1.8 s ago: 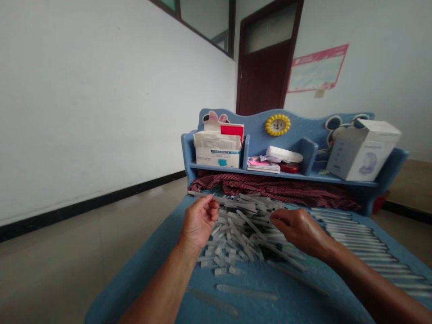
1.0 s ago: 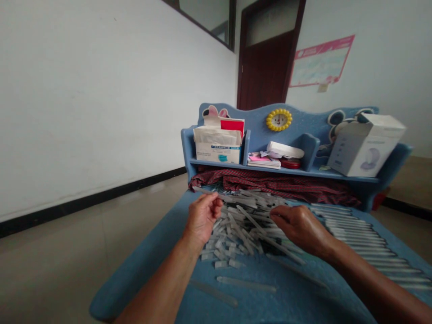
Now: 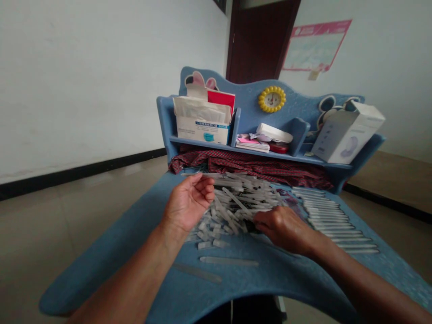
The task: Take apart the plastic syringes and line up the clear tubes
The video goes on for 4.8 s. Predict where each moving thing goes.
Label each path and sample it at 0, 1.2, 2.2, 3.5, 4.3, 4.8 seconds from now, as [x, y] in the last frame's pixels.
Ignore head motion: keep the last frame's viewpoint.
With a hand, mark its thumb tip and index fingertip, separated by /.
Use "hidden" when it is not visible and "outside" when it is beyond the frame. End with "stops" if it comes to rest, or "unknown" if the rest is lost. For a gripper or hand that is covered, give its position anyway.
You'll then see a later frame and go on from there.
clear plastic tube: [213, 179] [233, 197] stops
left hand: [203, 176]/[206, 179] [227, 194]/[227, 195] [236, 201]/[234, 203] [240, 203]/[238, 207] stops
right hand: [260, 223]/[262, 230] [254, 220]/[252, 216] [250, 223]/[253, 216] [251, 223]/[251, 214] [250, 218]/[247, 212] [247, 217]/[249, 223]

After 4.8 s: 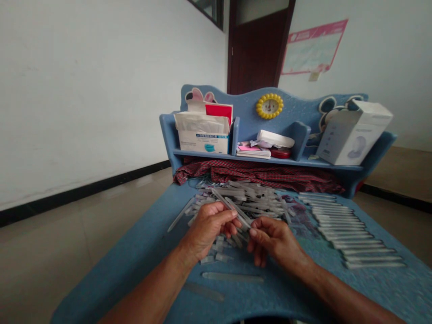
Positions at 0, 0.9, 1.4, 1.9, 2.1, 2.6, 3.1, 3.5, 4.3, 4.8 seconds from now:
clear plastic tube: [232, 210] [230, 209] [233, 209] [233, 209] [234, 211] [234, 218] [265, 267] [258, 267] [249, 265] [254, 246]
left hand: [238, 213]/[237, 218] [238, 213]/[237, 218] [239, 214]/[239, 215] [240, 215]/[240, 215] [240, 218]/[242, 217] [244, 232]/[244, 231] [221, 258]/[227, 259] [219, 260]/[227, 264] [218, 258]/[223, 266] [230, 222]/[231, 220]
right hand: [249, 230]/[252, 235] [249, 230]/[250, 238] [253, 229]/[254, 233] [254, 228]/[256, 238] [258, 227]/[258, 240] [253, 238]/[256, 241] [299, 281]/[307, 294] [289, 279]/[296, 291] [278, 275]/[285, 289] [273, 262]/[278, 272]

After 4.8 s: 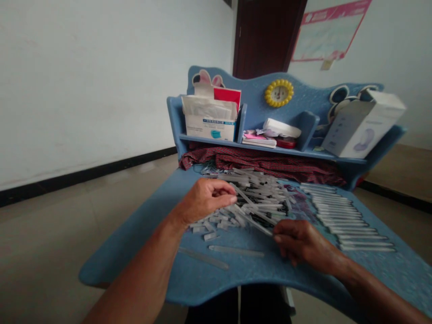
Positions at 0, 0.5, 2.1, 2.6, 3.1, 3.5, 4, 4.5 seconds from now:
clear plastic tube: [256, 224] [256, 215] hidden hidden [386, 265] stops
clear plastic tube: [236, 251] [236, 251] [236, 251] [236, 251] [236, 251] [236, 251] [242, 247] [233, 184]
left hand: [235, 202]/[236, 200] [237, 197]/[234, 201] [247, 207]/[248, 208] [249, 203]/[247, 203] [225, 241]/[228, 239] [223, 266]/[226, 262] [241, 249]/[245, 252] [236, 190]/[234, 189]
right hand: [272, 238]/[277, 247] [275, 231]/[277, 238] unknown

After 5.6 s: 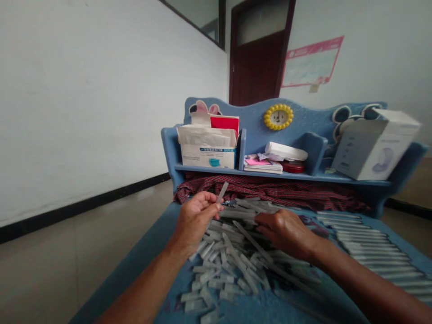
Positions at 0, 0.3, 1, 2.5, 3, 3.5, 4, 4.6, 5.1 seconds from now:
clear plastic tube: [218, 199] [221, 203] [222, 208] [229, 223] [230, 228] [244, 235] [245, 222] [252, 233] [259, 236]
thin dark inner rod: hidden hidden hidden [269, 211] [269, 216] [259, 230] hidden hidden hidden
left hand: [222, 206]/[221, 203] [223, 209]/[223, 208] [224, 214]/[223, 211] [233, 227]/[233, 227] [235, 232]/[233, 233] [248, 237]/[247, 236] [250, 227]/[250, 225] [256, 238]/[252, 235] [265, 243]/[261, 241]
right hand: [262, 227]/[263, 230] [252, 224]/[253, 224] [263, 224]/[265, 233] [291, 204]/[292, 211] [288, 207]/[290, 216] [268, 226]/[267, 232] [300, 261]/[298, 268] [299, 261]/[290, 262] [264, 256]/[263, 253]

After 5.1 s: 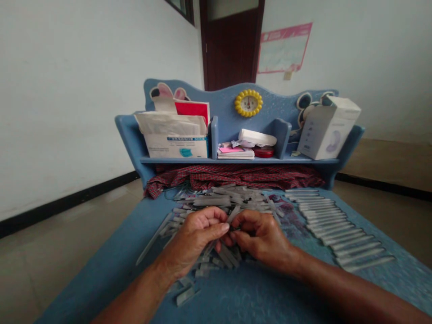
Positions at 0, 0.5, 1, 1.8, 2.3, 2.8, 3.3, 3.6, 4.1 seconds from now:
clear plastic tube: [228, 221] [228, 222] [227, 222] [225, 225] [225, 229] [227, 236] stops
left hand: [231, 226]/[229, 225] [232, 228]/[226, 225] [230, 230]/[224, 227] [229, 232]/[224, 230] [228, 236]/[224, 234] [227, 243]/[222, 243] stops
right hand: [231, 237]/[230, 235] [229, 236]/[227, 238] [230, 232]/[234, 233] [244, 212]/[246, 212] [241, 224]/[244, 223] [241, 228]/[253, 243] [238, 229]/[246, 236] [238, 229]/[247, 236] [238, 226]/[248, 234]

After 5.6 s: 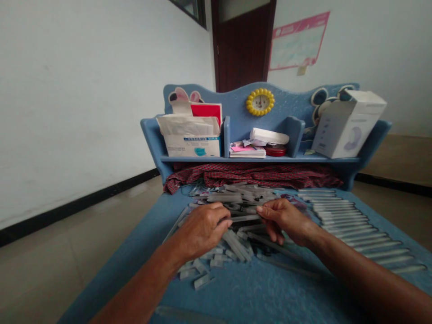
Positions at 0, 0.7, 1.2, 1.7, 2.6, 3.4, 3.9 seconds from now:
clear plastic tube: [243, 219] [246, 223] [249, 252] [251, 258] [245, 260] [239, 253] [244, 238]
left hand: [231, 222]/[231, 224] [233, 229]/[232, 230] [222, 224]/[215, 235] [219, 260]/[220, 266] [208, 258]/[211, 268] [210, 255]/[215, 263] [222, 242]/[221, 246]
right hand: [254, 209]/[264, 224] [256, 213]/[261, 219] [273, 253]/[285, 257] [278, 258]/[291, 261] [272, 262]/[283, 268] [261, 257]/[271, 265] [266, 245]/[275, 250]

